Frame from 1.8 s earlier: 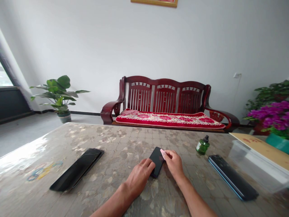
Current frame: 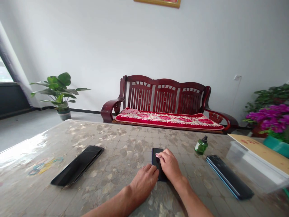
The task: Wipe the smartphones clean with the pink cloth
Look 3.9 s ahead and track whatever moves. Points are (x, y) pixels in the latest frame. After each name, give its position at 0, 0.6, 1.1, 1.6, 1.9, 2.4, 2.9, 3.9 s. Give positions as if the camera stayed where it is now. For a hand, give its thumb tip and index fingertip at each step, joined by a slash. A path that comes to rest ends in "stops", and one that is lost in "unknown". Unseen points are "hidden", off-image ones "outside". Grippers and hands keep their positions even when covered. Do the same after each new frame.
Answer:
small pink cloth: (158, 155) (154, 161) (153, 159) (157, 154) (158, 154) (158, 158) (157, 162) (157, 162)
right hand: (161, 155)/(157, 158) (158, 160)/(154, 164) (158, 157)/(153, 161) (162, 154)/(158, 157) (162, 154)/(159, 158) (163, 158)/(159, 161) (162, 162)/(158, 165) (162, 161)/(159, 165)

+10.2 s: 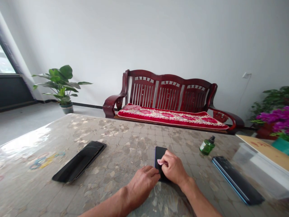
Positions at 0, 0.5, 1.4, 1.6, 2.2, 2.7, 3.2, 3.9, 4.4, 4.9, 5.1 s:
blue-purple smartphone: (163, 163) (163, 163) (161, 163) (160, 163) (149, 168) (151, 163) stops
small pink cloth: (160, 162) (159, 163) (157, 168) (155, 175) (158, 164) (163, 156) (159, 155) (152, 159) (157, 157) (159, 156) (159, 163)
left hand: (156, 182)/(159, 183) (155, 175)/(156, 179) (158, 160)/(170, 158) (160, 160)/(167, 159) (142, 175)/(146, 156) (145, 173)/(145, 157) stops
right hand: (165, 162)/(162, 166) (163, 163)/(161, 167) (162, 169)/(157, 171) (160, 173)/(156, 177) (163, 164)/(159, 168) (166, 158)/(161, 159) (163, 157)/(156, 157) (157, 160)/(150, 161) (164, 159)/(158, 161) (164, 159)/(158, 160) (164, 162)/(162, 166)

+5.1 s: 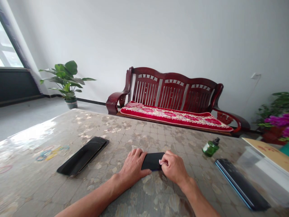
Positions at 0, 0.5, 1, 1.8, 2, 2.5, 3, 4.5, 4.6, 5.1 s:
small pink cloth: (161, 162) (161, 161) (161, 159) (159, 159) (161, 155) (160, 154) (159, 155) (158, 157) (160, 155) (157, 154)
left hand: (148, 171)/(148, 157) (148, 171)/(148, 156) (148, 171)/(148, 157) (148, 171)/(148, 156) (148, 171)/(148, 156) (148, 171)/(148, 157) (148, 172)/(148, 157) (150, 172)/(147, 163) stops
right hand: (166, 161)/(163, 165) (166, 161)/(163, 164) (166, 160)/(161, 162) (164, 161)/(158, 162) (165, 157)/(158, 158) (164, 156)/(158, 156) (163, 158)/(157, 158) (163, 160)/(157, 161) (165, 159)/(158, 159) (161, 156)/(156, 156)

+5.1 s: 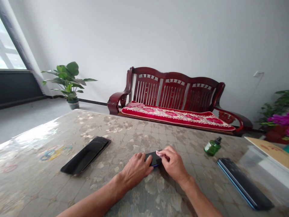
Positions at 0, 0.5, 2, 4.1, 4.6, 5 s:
blue-purple smartphone: (153, 160) (157, 158) (146, 176) hidden (156, 175) (156, 174)
small pink cloth: (159, 154) (166, 146) (150, 163) (155, 167) (155, 164) (154, 164)
left hand: (151, 167)/(150, 162) (150, 159)/(146, 161) (142, 143)/(144, 148) unknown
right hand: (162, 155)/(157, 156) (168, 147)/(165, 144) (151, 161)/(150, 165) (159, 168)/(153, 169) (159, 164)/(154, 167) (159, 165)/(152, 167)

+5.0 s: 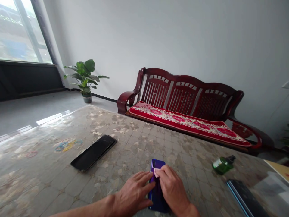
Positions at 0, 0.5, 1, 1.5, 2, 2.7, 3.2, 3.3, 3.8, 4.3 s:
small pink cloth: (157, 172) (156, 174) (157, 166) (157, 162) (158, 160) (159, 168) (159, 169) (159, 167) (154, 170) (153, 172)
left hand: (153, 208)/(156, 187) (152, 212)/(157, 191) (152, 208)/(157, 189) (153, 208)/(157, 189) (152, 207)/(157, 188) (153, 206)/(156, 193) (152, 206)/(156, 193) (152, 206)/(156, 193) (152, 203)/(155, 194) (153, 202)/(153, 198)
right hand: (162, 175)/(155, 175) (161, 174)/(155, 177) (161, 167)/(156, 170) (161, 163)/(156, 166) (161, 161)/(157, 163) (164, 168)/(159, 171) (164, 168)/(160, 171) (164, 167)/(159, 170) (159, 169)/(153, 172) (158, 171)/(152, 174)

